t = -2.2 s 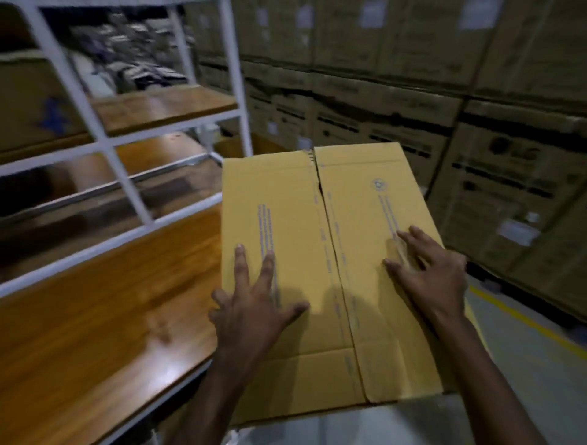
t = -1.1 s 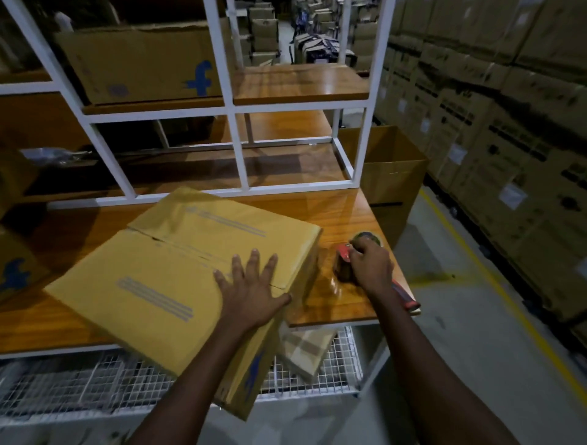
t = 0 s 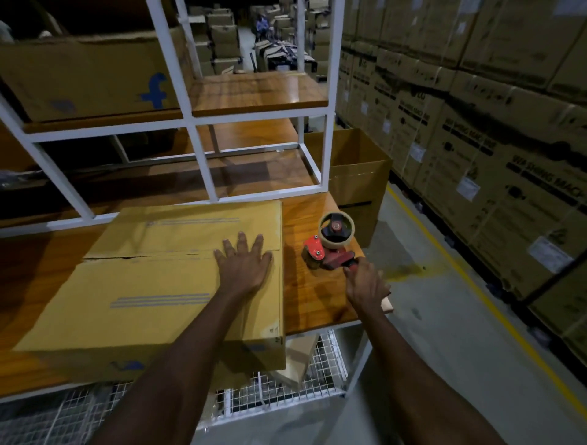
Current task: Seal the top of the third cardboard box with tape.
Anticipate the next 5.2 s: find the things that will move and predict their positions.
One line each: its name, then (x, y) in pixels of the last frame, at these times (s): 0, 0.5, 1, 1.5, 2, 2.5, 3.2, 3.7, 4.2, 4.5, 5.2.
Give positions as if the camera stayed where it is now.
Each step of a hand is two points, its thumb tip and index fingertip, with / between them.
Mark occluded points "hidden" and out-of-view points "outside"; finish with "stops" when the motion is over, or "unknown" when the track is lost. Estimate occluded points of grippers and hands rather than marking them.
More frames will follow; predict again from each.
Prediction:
brown cardboard box with blue logo: (174, 289) (184, 294) (219, 275) (226, 285) (226, 282) (232, 275) stops
red tape dispenser with tape roll: (332, 246) (177, 196) (119, 208) (135, 222) (119, 204) (108, 194) (94, 197) (99, 207) (87, 224) (107, 211) (125, 242)
left hand: (268, 252)/(256, 233) (140, 265)/(137, 244) (138, 265)/(133, 248) (148, 283)/(142, 260) (140, 280)/(141, 266) (33, 242)/(53, 222) (77, 248)/(87, 246) (100, 257)/(83, 259) (74, 268)/(60, 256) (61, 269)/(45, 261) (89, 284)/(72, 278)
right hand: (346, 266)/(357, 264) (223, 221)/(236, 214) (173, 230)/(182, 224) (194, 232)/(200, 222) (182, 220)/(187, 215) (174, 216)/(179, 209) (167, 217)/(168, 210) (171, 224)/(165, 217) (163, 232)/(157, 217) (176, 219)/(165, 206) (179, 247)/(177, 231)

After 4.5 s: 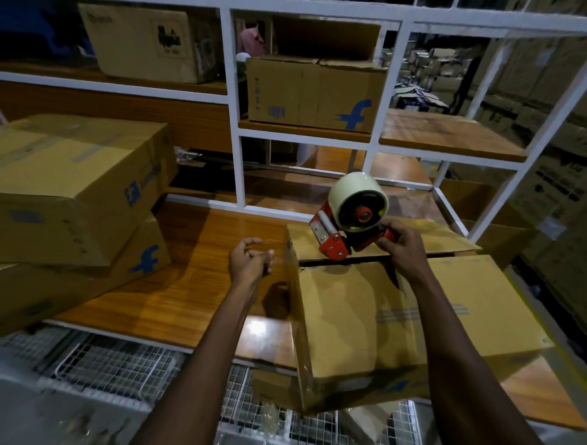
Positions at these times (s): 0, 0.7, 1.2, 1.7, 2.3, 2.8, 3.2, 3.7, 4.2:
brown cardboard box with blue logo: (404, 307) (404, 307) (404, 307) (404, 307) (404, 307) (406, 309) (416, 303) (429, 298) (424, 303)
red tape dispenser with tape roll: (353, 220) (342, 252) (342, 254) (363, 253) (364, 253) (360, 253) (355, 254) (359, 250) (384, 251)
left hand: (269, 255)/(259, 244) (272, 273)/(260, 263) (286, 287)/(273, 279) (309, 290)/(298, 286) (317, 287)/(307, 275) (336, 297)/(317, 260) (331, 295)/(320, 264) (327, 292)/(323, 264) (357, 286)/(345, 257)
right hand: (378, 242)/(374, 226) (365, 268)/(364, 250) (379, 268)/(368, 250) (394, 267)/(382, 246) (391, 264)/(386, 244) (390, 259)/(384, 245) (386, 258)/(381, 252) (397, 261)/(386, 247) (419, 262)/(410, 247)

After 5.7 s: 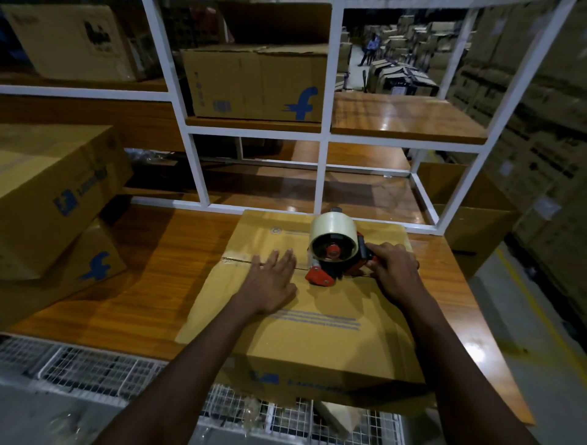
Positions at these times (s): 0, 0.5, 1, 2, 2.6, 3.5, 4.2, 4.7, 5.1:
brown cardboard box with blue logo: (312, 303) (330, 308) (335, 307) (349, 313) (355, 301) (362, 294) (337, 293) stops
red tape dispenser with tape roll: (335, 250) (388, 252) (403, 255) (447, 258) (461, 276) (436, 296) (469, 283) (487, 258) (499, 251)
left hand: (295, 284)/(291, 255) (298, 282)/(289, 255) (346, 292)/(333, 261) (445, 321)/(402, 271) (419, 313)/(396, 269) (419, 315)/(396, 270) (416, 313)/(399, 280) (418, 316)/(399, 277) (424, 316)/(401, 275)
right hand: (370, 261)/(364, 244) (422, 270)/(414, 252) (443, 272)/(435, 253) (481, 277)/(474, 259) (493, 304)/(492, 285) (464, 325)/(463, 305) (496, 317)/(499, 304) (512, 289)/(516, 276) (526, 283)/(530, 270)

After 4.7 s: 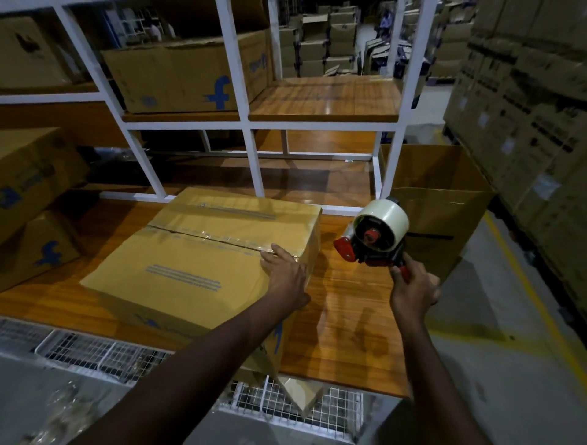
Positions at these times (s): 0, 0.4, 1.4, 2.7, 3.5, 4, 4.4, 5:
red tape dispenser with tape roll: (376, 236) (388, 228) (299, 205) (263, 211) (245, 218) (220, 228) (212, 239) (195, 249)
left hand: (308, 293)/(296, 257) (315, 293)/(297, 255) (213, 258)/(213, 235) (191, 325)/(198, 288) (124, 244)/(158, 223) (149, 254)/(166, 245) (163, 285)/(169, 268) (156, 286)/(149, 273)
right hand: (396, 266)/(404, 253) (408, 259)/(418, 247) (321, 234)/(326, 219) (264, 245)/(280, 234) (252, 254)/(268, 237) (233, 262)/(250, 242) (222, 272)/(239, 252) (216, 279)/(218, 258)

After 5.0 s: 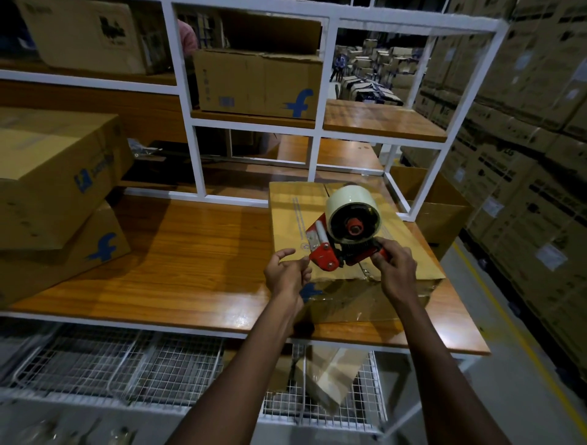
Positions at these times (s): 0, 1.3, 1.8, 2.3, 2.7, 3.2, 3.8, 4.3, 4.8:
brown cardboard box with blue logo: (349, 252) (349, 252) (349, 252) (348, 249) (349, 247) (346, 245) (354, 243) (359, 242) (359, 242)
red tape dispenser with tape roll: (347, 229) (329, 253) (331, 253) (332, 255) (337, 254) (364, 249) (402, 246) (425, 248) (434, 249)
left hand: (307, 263)/(294, 252) (277, 295)/(265, 293) (291, 327)/(278, 280) (300, 311)/(284, 271) (285, 293)/(288, 271) (303, 286)/(306, 262) (316, 291)/(316, 260) (346, 284)/(347, 262) (389, 282)/(392, 255)
right hand: (374, 253)/(372, 236) (359, 261)/(354, 247) (361, 261)/(357, 249) (363, 261)/(357, 251) (376, 260)/(369, 248) (403, 256)/(393, 245) (437, 254)/(422, 244) (461, 261)/(448, 249) (463, 267)/(453, 253)

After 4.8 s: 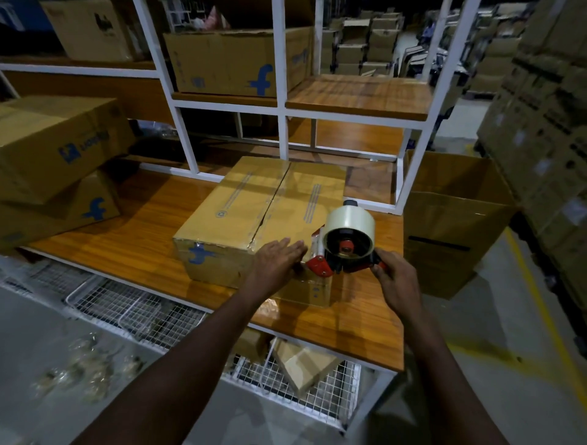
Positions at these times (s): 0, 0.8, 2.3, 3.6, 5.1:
brown cardboard box with blue logo: (266, 225) (265, 224) (254, 218) (249, 216) (221, 216)
red tape dispenser with tape roll: (345, 241) (357, 269) (343, 282) (348, 276) (255, 189)
left hand: (296, 271)/(306, 244) (294, 274)/(306, 251) (282, 268)/(291, 246) (277, 266)/(286, 245) (192, 244)/(153, 230)
right hand: (372, 266)/(369, 249) (378, 292)/(379, 279) (366, 312)/(368, 298) (367, 311)/(372, 295) (265, 216)/(273, 208)

